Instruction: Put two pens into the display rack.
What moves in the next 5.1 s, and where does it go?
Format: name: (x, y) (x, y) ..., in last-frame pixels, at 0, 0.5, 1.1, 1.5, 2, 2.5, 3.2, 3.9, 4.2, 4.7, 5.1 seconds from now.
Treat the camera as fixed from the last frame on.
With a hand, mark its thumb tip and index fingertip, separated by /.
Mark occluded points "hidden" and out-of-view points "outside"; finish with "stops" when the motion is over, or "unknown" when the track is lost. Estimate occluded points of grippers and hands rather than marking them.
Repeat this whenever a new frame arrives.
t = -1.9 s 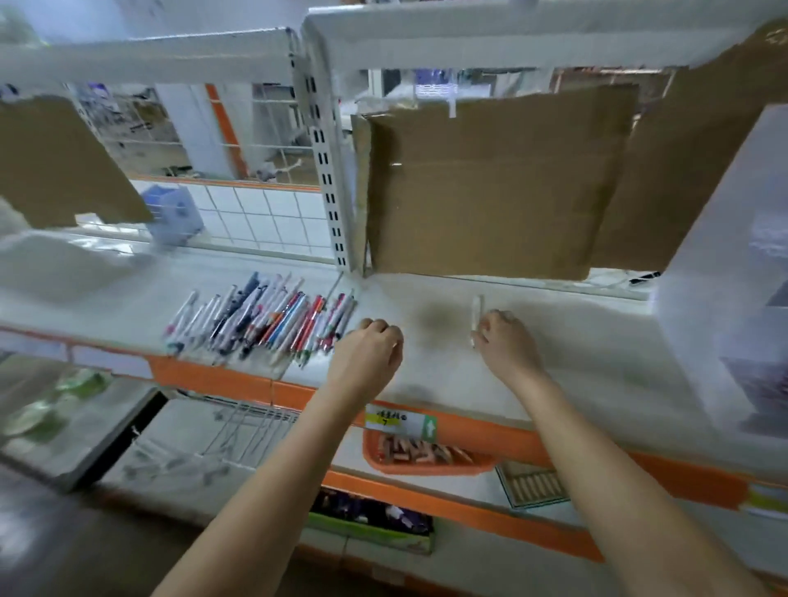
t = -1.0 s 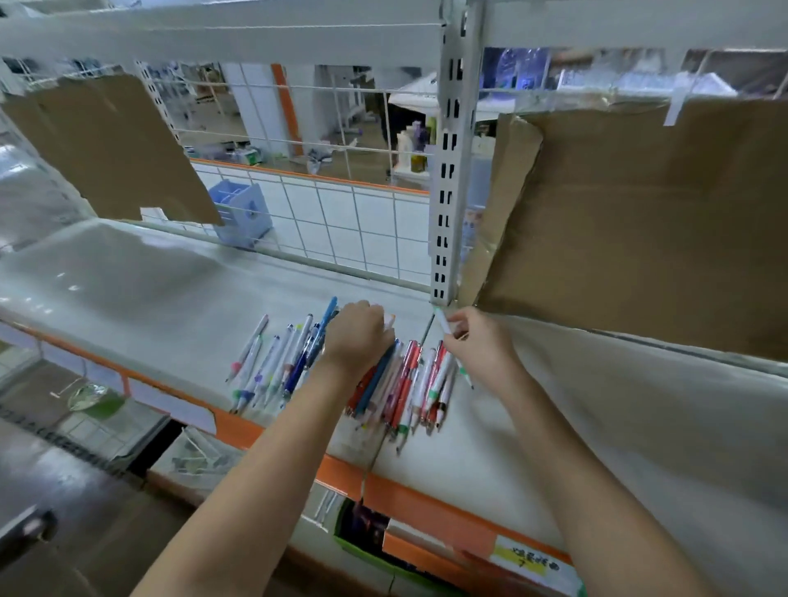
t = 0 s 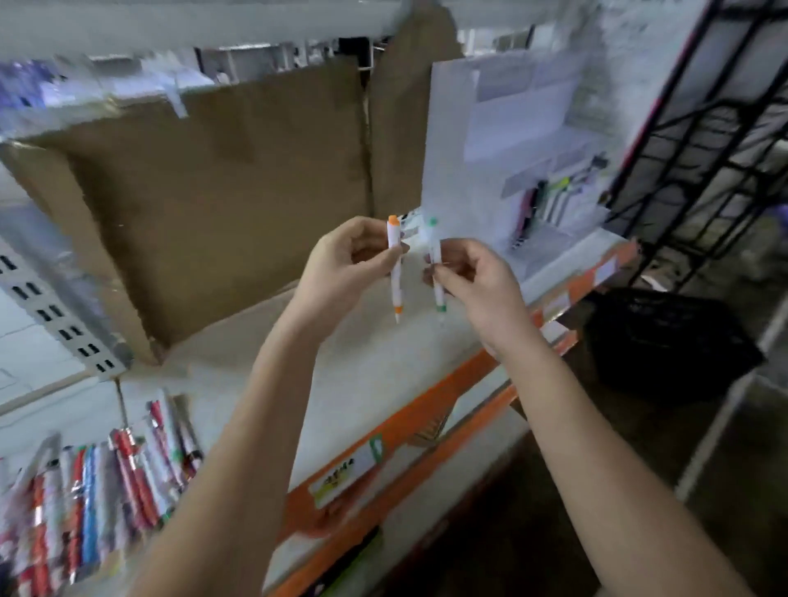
white pen with green cap: (437, 266) (713, 231) (674, 195) (652, 170) (634, 166) (612, 182) (610, 190) (608, 197) stops
white pen with orange cap: (395, 267) (657, 241) (651, 188) (616, 173) (611, 178) (608, 181) (620, 177) (620, 173) (616, 179) (606, 196) (607, 198)
left hand: (400, 251)/(400, 242) (669, 227)/(680, 213) (663, 174)/(672, 167) (628, 154)/(633, 146) (617, 163)/(624, 154) (620, 165)/(614, 160) (626, 172)/(631, 161) (607, 205)/(607, 199) (601, 214)/(598, 215) (595, 224)/(596, 220) (597, 225)/(598, 221)
right hand: (430, 269)/(427, 253) (700, 235)/(719, 214) (667, 195)/(676, 181) (642, 172)/(666, 146) (625, 167)/(646, 134) (616, 175)/(613, 161) (635, 155)/(630, 145) (630, 154)/(631, 145) (625, 156)/(623, 149) (611, 172)/(609, 178) (616, 176)/(613, 178)

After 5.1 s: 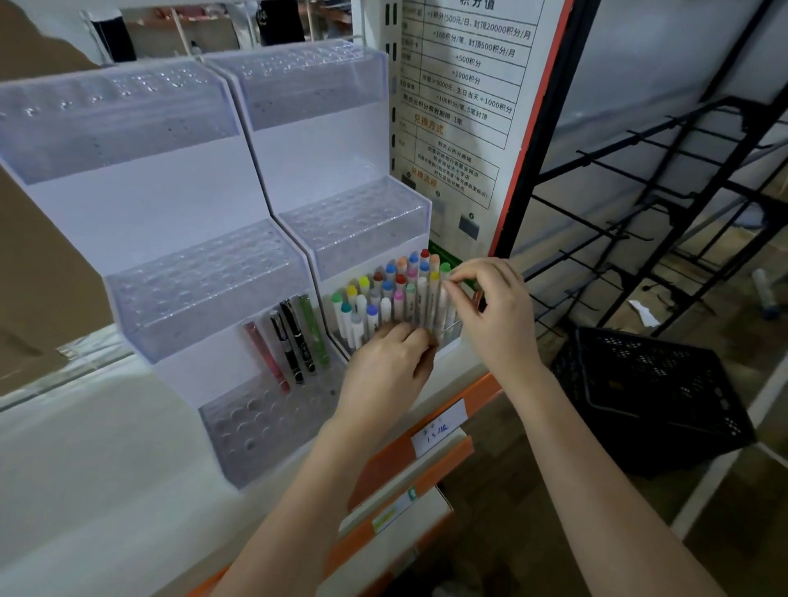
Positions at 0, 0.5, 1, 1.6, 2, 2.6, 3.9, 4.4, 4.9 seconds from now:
white pen with light green cap: hidden hidden hidden hidden outside outside outside (427, 485) (473, 320)
white pen with gray cap: hidden hidden hidden hidden hidden hidden outside (361, 498) (387, 330)
left hand: (426, 355)/(424, 350) (400, 379)/(398, 383) outside outside outside outside outside (376, 472)/(386, 480) (393, 319)/(400, 299)
right hand: (447, 281)/(453, 278) (425, 384)/(428, 373) (153, 596)/(156, 584) outside outside outside outside (417, 479)/(431, 456) (458, 326)/(481, 307)

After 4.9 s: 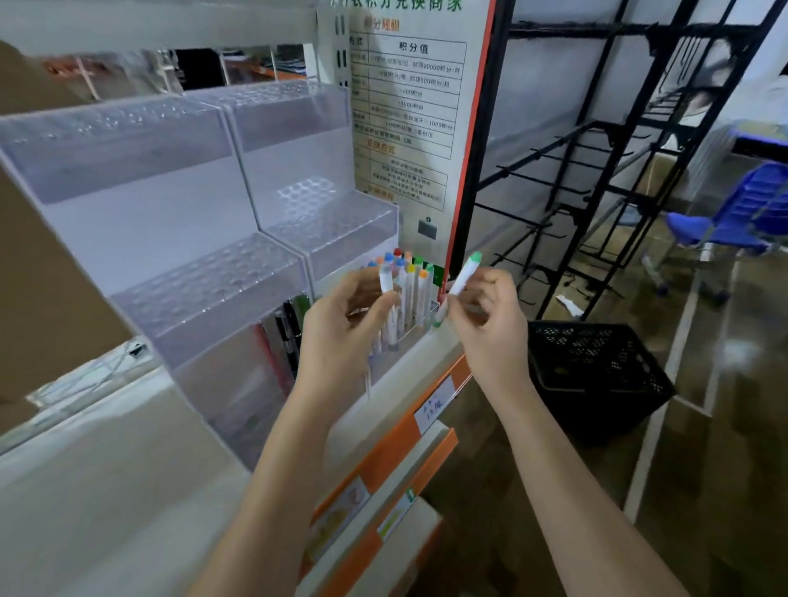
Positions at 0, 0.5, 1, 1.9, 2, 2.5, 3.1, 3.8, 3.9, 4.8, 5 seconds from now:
white pen with light green cap: (457, 288) (426, 275) (416, 298) (414, 300) (414, 301) (414, 302) (414, 302) (414, 302) (414, 302) hidden hidden
white pen with gray cap: (389, 305) (393, 292) (395, 294) (395, 298) (399, 288) (428, 277) (405, 307) (406, 309) (406, 309) hidden hidden
left hand: (394, 294)/(398, 276) (396, 279)/(395, 260) (399, 283)/(398, 265) (398, 283)/(395, 269) (403, 288)/(399, 271) (394, 353)/(400, 341) (390, 364)/(392, 355) (384, 366)/(389, 359) (374, 362)/(377, 359) outside outside
right hand: (444, 297)/(461, 276) (418, 272)/(434, 232) (419, 282)/(417, 268) (405, 311)/(406, 290) (397, 310)/(402, 293) (421, 284)/(437, 231) (405, 289)/(405, 276) (414, 353)/(410, 328) (408, 364)/(401, 337) outside outside

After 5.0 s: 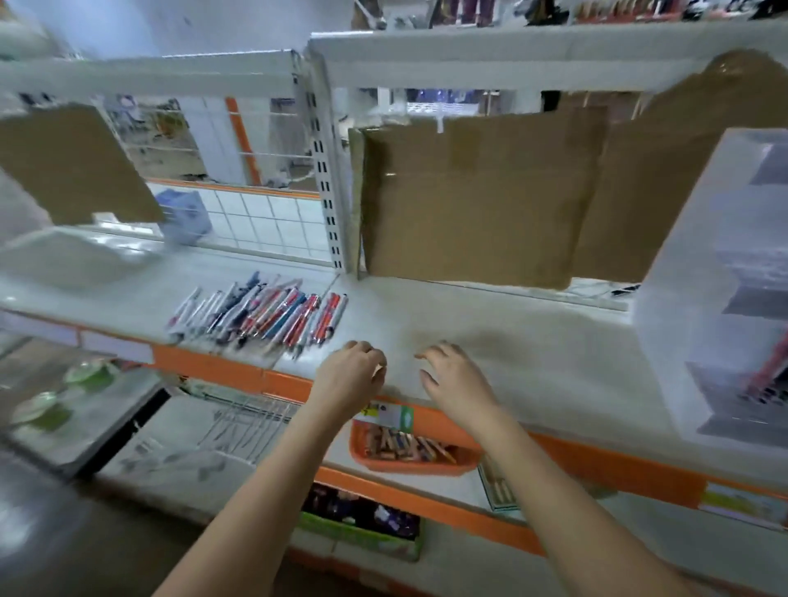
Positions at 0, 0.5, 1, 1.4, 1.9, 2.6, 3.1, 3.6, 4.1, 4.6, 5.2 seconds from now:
white pen with black cap: (336, 316) (336, 316) (341, 316) (361, 318) (361, 318) (589, 367) outside outside outside outside outside
white pen with brown cap: hidden hidden hidden hidden (333, 328) (562, 355) outside outside outside outside outside
left hand: (382, 361)/(385, 356) (297, 323)/(298, 329) (305, 303)/(308, 306) (312, 298)/(318, 300) (344, 303)/(330, 307) (565, 330)/(563, 325) outside outside outside outside outside
right hand: (422, 366)/(414, 348) (343, 318)/(346, 321) (339, 307)/(348, 308) (360, 303)/(358, 299) (354, 309)/(358, 312) (586, 355)/(601, 348) outside outside outside outside outside

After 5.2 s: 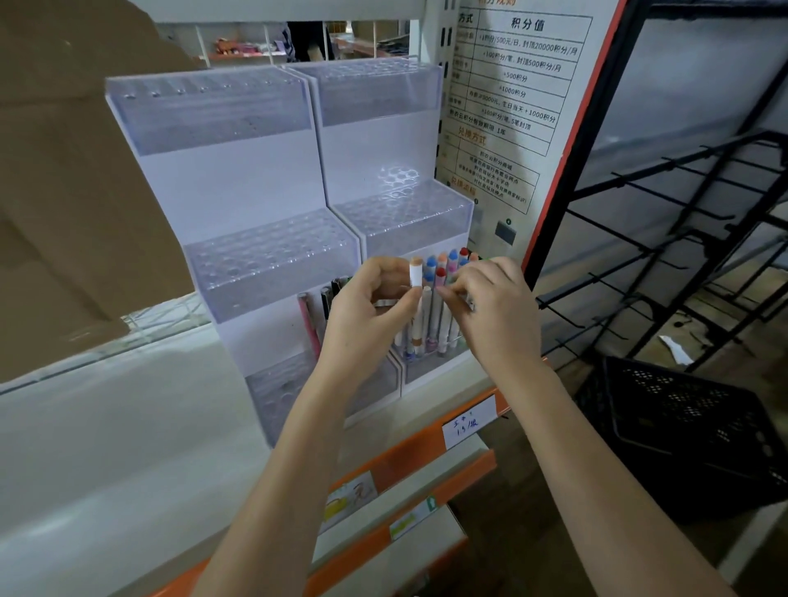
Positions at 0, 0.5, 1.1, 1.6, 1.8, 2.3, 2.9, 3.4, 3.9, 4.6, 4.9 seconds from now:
white pen with brown cap: (416, 305) (433, 297) (448, 300) (436, 313) (435, 326) (434, 326) (433, 322) (433, 322) hidden hidden hidden
left hand: (419, 287)/(420, 270) (434, 295)/(439, 274) (403, 356)/(408, 349) (402, 360)/(403, 353) (399, 362)/(401, 355) (400, 360)/(401, 354) (388, 365)/(388, 360) (217, 462)/(225, 461) outside outside outside
right hand: (440, 282)/(455, 288) (441, 278)/(445, 263) (452, 277)/(461, 254) (433, 282)/(444, 275) (431, 291)/(443, 301) (431, 287)/(440, 291) (432, 339)/(432, 336) (266, 465)/(272, 459) outside outside outside

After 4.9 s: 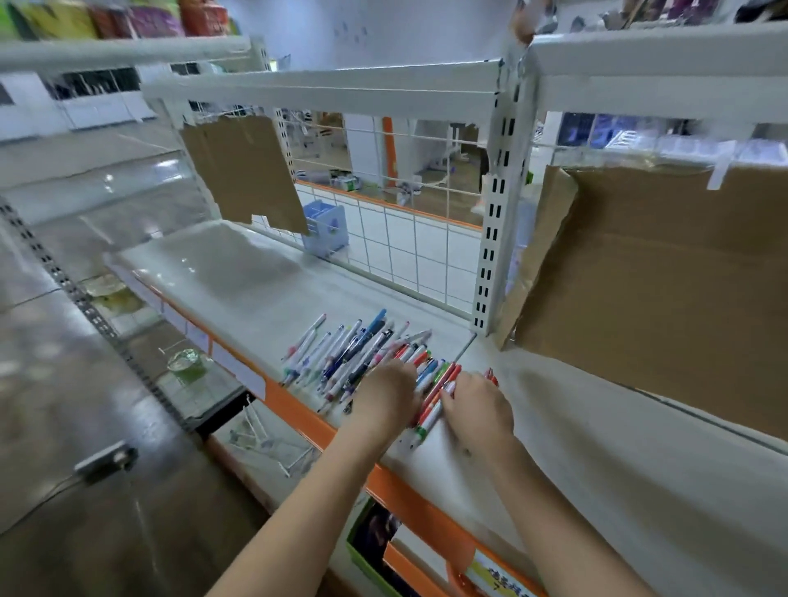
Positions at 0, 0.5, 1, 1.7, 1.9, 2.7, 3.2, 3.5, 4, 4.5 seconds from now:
white pen with dark green cap: (432, 416) (441, 416) (452, 431) (584, 416) outside hidden hidden hidden hidden hidden
white pen with light orange cap: hidden hidden hidden (549, 395) (693, 502) hidden hidden hidden hidden hidden
left hand: (416, 382)/(411, 377) (418, 374)/(408, 383) (426, 381)/(412, 376) (556, 384)/(570, 378) (697, 492)/(729, 488) unknown
right hand: (445, 380)/(457, 380) (447, 380)/(459, 389) (453, 393)/(460, 396) (601, 389)/(617, 391) outside unknown

